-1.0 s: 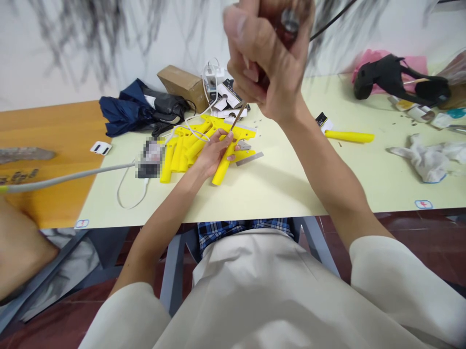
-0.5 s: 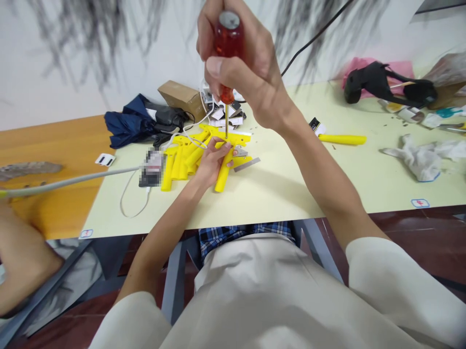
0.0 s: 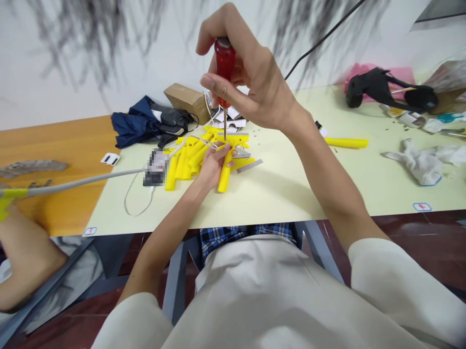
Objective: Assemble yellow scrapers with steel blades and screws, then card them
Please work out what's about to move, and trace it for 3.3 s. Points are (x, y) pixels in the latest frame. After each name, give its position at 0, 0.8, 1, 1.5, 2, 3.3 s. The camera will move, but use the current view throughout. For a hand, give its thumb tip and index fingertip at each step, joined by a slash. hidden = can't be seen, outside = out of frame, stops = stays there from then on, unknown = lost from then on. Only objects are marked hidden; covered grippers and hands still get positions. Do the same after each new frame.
red-handled screwdriver: (225, 82) (220, 93) (220, 92) (220, 90) (222, 93) (213, 96)
right hand: (200, 78)/(214, 69) (201, 97)/(202, 89) unknown

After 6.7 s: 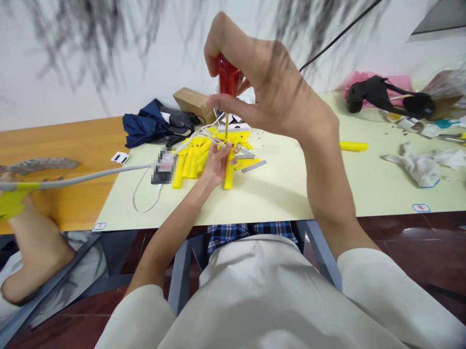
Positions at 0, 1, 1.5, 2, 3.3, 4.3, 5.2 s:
red-handled screwdriver: (228, 91) (230, 85) (225, 91) (225, 89) hidden (242, 44) (228, 122)
yellow plastic scraper: (230, 166) (232, 168) (231, 167) (231, 168) (222, 162) (216, 163) (212, 163)
left hand: (234, 144)/(223, 144) (237, 147)/(226, 146) (236, 146)/(225, 146) (236, 146)/(226, 145) (225, 141)/(213, 139) (219, 143)/(210, 140) (213, 141)/(208, 137)
right hand: (221, 104)/(223, 87) (224, 94)/(197, 60) (223, 106)/(203, 84) (218, 106)/(209, 84) unknown

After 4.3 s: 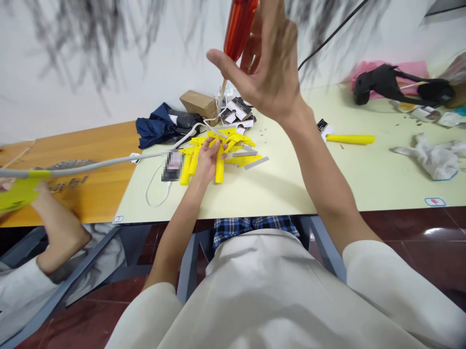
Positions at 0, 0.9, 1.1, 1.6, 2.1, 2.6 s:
red-handled screwdriver: (234, 47) (229, 120) (228, 120) (252, 81) (255, 73) (254, 72)
left hand: (222, 141)/(213, 139) (216, 139)/(211, 135) (216, 139)/(211, 136) (227, 145)/(221, 142) (233, 150)/(228, 144) (233, 150)/(229, 144)
right hand: (212, 54)/(215, 8) (226, 129)/(222, 110) (225, 129)/(221, 109) (247, 98)/(249, 60) (253, 87)/(247, 50) (252, 89)/(249, 55)

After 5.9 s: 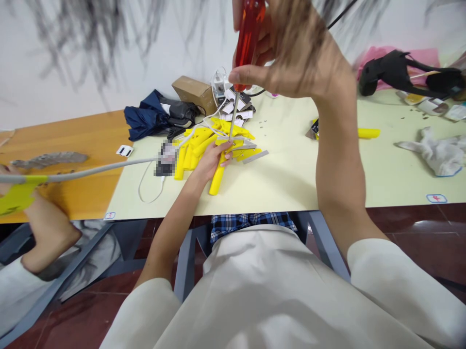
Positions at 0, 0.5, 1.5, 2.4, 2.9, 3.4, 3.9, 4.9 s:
red-handled screwdriver: (244, 60) (244, 63) (246, 63) (245, 63) (239, 74) (227, 89) (225, 92) (219, 96)
right hand: (240, 86)/(233, 32) (239, 84)/(235, 34) (241, 84)/(237, 45) (238, 83)/(236, 45) (235, 94)/(223, 58) (227, 95)/(207, 72) (218, 110)/(201, 63) (212, 115)/(200, 89)

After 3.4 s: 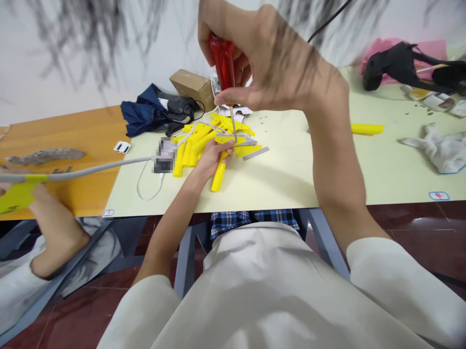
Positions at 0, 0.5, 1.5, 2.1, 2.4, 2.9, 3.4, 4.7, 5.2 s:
red-handled screwdriver: (226, 80) (225, 84) (218, 88) (226, 86) (223, 87) (225, 84) (233, 80) (229, 83) (228, 85)
right hand: (226, 87)/(205, 61) (217, 104)/(199, 52) (211, 108)/(198, 80) (223, 98)/(201, 73) (230, 103)/(202, 79) (214, 104)/(207, 74) (219, 90)/(211, 72) (224, 91)/(205, 69) (229, 97)/(202, 72)

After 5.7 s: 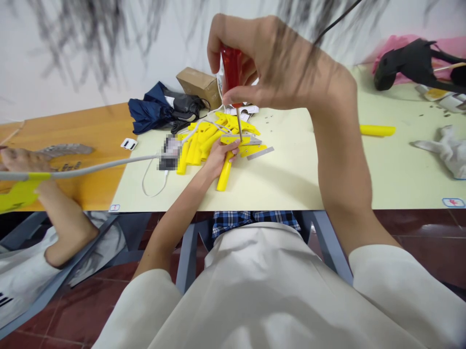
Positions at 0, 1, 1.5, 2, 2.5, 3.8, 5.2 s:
red-handled screwdriver: (234, 83) (231, 83) (232, 81) (229, 82) (228, 81) (230, 88) (285, 29)
left hand: (244, 144)/(235, 142) (243, 143)/(237, 134) (241, 141)/(236, 133) (241, 140)/(235, 133) (242, 140)/(236, 134) (240, 139)/(232, 135) (237, 134)/(232, 137)
right hand: (235, 101)/(214, 74) (231, 97)/(216, 68) (229, 96)/(212, 67) (233, 94)/(210, 65) (219, 104)/(210, 51) (235, 102)/(218, 81) (229, 77)/(241, 87)

